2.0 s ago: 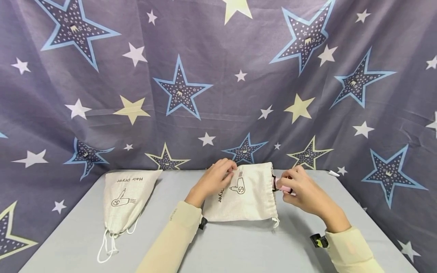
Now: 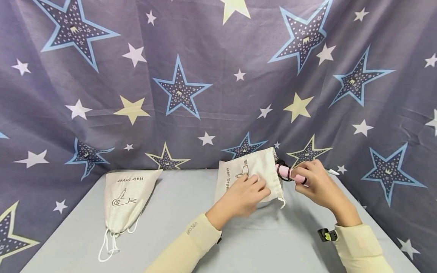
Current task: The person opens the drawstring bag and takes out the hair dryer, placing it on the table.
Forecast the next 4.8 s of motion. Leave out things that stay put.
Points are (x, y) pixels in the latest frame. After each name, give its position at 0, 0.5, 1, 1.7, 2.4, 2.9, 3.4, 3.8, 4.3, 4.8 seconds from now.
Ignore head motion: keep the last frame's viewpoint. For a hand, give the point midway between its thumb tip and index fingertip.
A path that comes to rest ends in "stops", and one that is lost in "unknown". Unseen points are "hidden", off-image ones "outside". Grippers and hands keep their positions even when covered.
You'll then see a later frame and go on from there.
cream drawstring hair dryer bag: (250, 176) (251, 173) (255, 171) (254, 170) (256, 170) (256, 169) (253, 175) (248, 182) (241, 189) (237, 193)
pink hair dryer: (282, 171) (283, 168) (283, 167) (281, 167) (282, 165) (283, 164) (281, 167) (275, 171) (266, 176) (262, 178)
left hand: (255, 194) (252, 194) (241, 194) (247, 191) (239, 186) (234, 187) (236, 180) (235, 169) (235, 163) (232, 165)
right hand: (289, 181) (291, 179) (295, 178) (292, 179) (296, 177) (298, 177) (298, 179) (293, 182) (285, 186) (282, 189)

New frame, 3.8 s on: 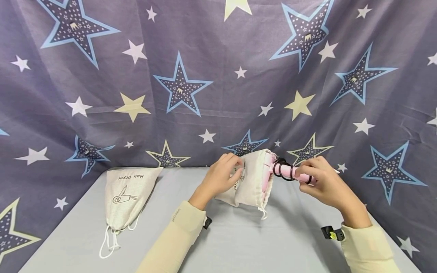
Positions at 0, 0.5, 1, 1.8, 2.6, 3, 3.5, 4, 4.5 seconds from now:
cream drawstring hair dryer bag: (249, 180) (241, 188) (237, 191) (236, 190) (234, 192) (234, 192) (234, 192) (231, 196) (232, 197)
pink hair dryer: (276, 169) (267, 174) (263, 177) stops
left hand: (236, 167) (236, 161) (233, 163) (227, 162) (223, 162) (223, 163) (223, 163) (230, 163) (228, 168)
right hand: (293, 180) (286, 184) (283, 187) (284, 186) (286, 184) (288, 183) stops

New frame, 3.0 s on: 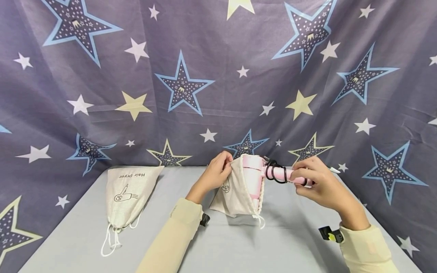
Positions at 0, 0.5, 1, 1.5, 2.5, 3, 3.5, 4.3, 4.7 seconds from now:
cream drawstring hair dryer bag: (235, 191) (235, 191) (232, 195) (233, 196) (238, 196) (242, 202) (245, 192) stops
pink hair dryer: (266, 172) (267, 172) (263, 174) (264, 174) (271, 168) (275, 166) (279, 165) (283, 167) (285, 169)
left hand: (224, 162) (225, 162) (231, 162) (230, 167) (228, 164) (245, 181) (259, 203) (265, 210) (259, 204)
right hand: (289, 182) (292, 181) (289, 184) (291, 184) (298, 180) (300, 177) (302, 178) stops

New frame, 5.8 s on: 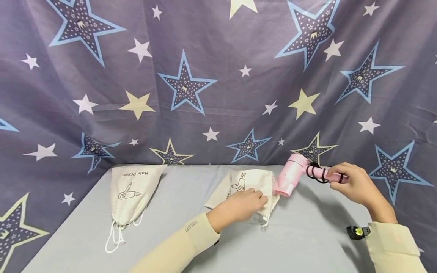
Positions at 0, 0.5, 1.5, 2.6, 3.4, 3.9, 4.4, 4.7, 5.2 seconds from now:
pink hair dryer: (304, 169) (317, 168) (324, 165) (323, 169) stops
left hand: (253, 206) (251, 211) (253, 222) (253, 224) stops
right hand: (323, 180) (333, 179) (330, 173) (326, 183) (328, 185) (327, 187) (320, 185) (304, 184) (277, 182)

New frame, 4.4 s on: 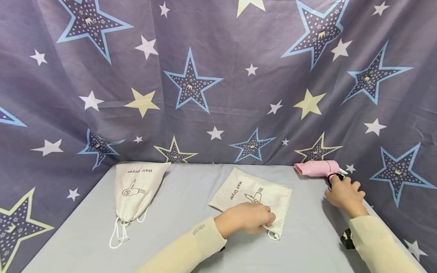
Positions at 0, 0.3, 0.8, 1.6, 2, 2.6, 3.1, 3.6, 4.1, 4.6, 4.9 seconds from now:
cream drawstring hair dryer bag: (252, 199) (252, 199) (252, 199) (251, 198) (251, 198) (258, 196) (267, 192) (276, 190) (281, 191) stops
left hand: (257, 225) (257, 225) (258, 225) (258, 225) (254, 225) (259, 220) (265, 216) (274, 212) (280, 215) (268, 209) (245, 197)
right hand: (324, 186) (309, 184) (281, 182) (274, 188) (273, 187) (280, 186) (290, 186) (301, 186) (305, 188) stops

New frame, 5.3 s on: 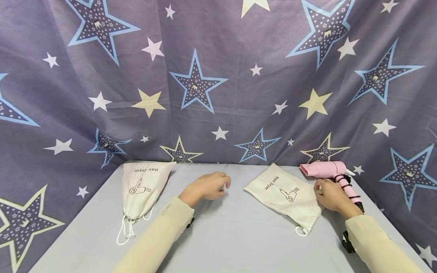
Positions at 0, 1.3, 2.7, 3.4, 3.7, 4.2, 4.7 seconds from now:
cream drawstring hair dryer bag: (143, 188) (145, 188) (149, 189) (163, 189) (167, 189) (177, 190) (187, 190)
left hand: (219, 189) (153, 179) (159, 177) (173, 177) (177, 177) (186, 178) (196, 179)

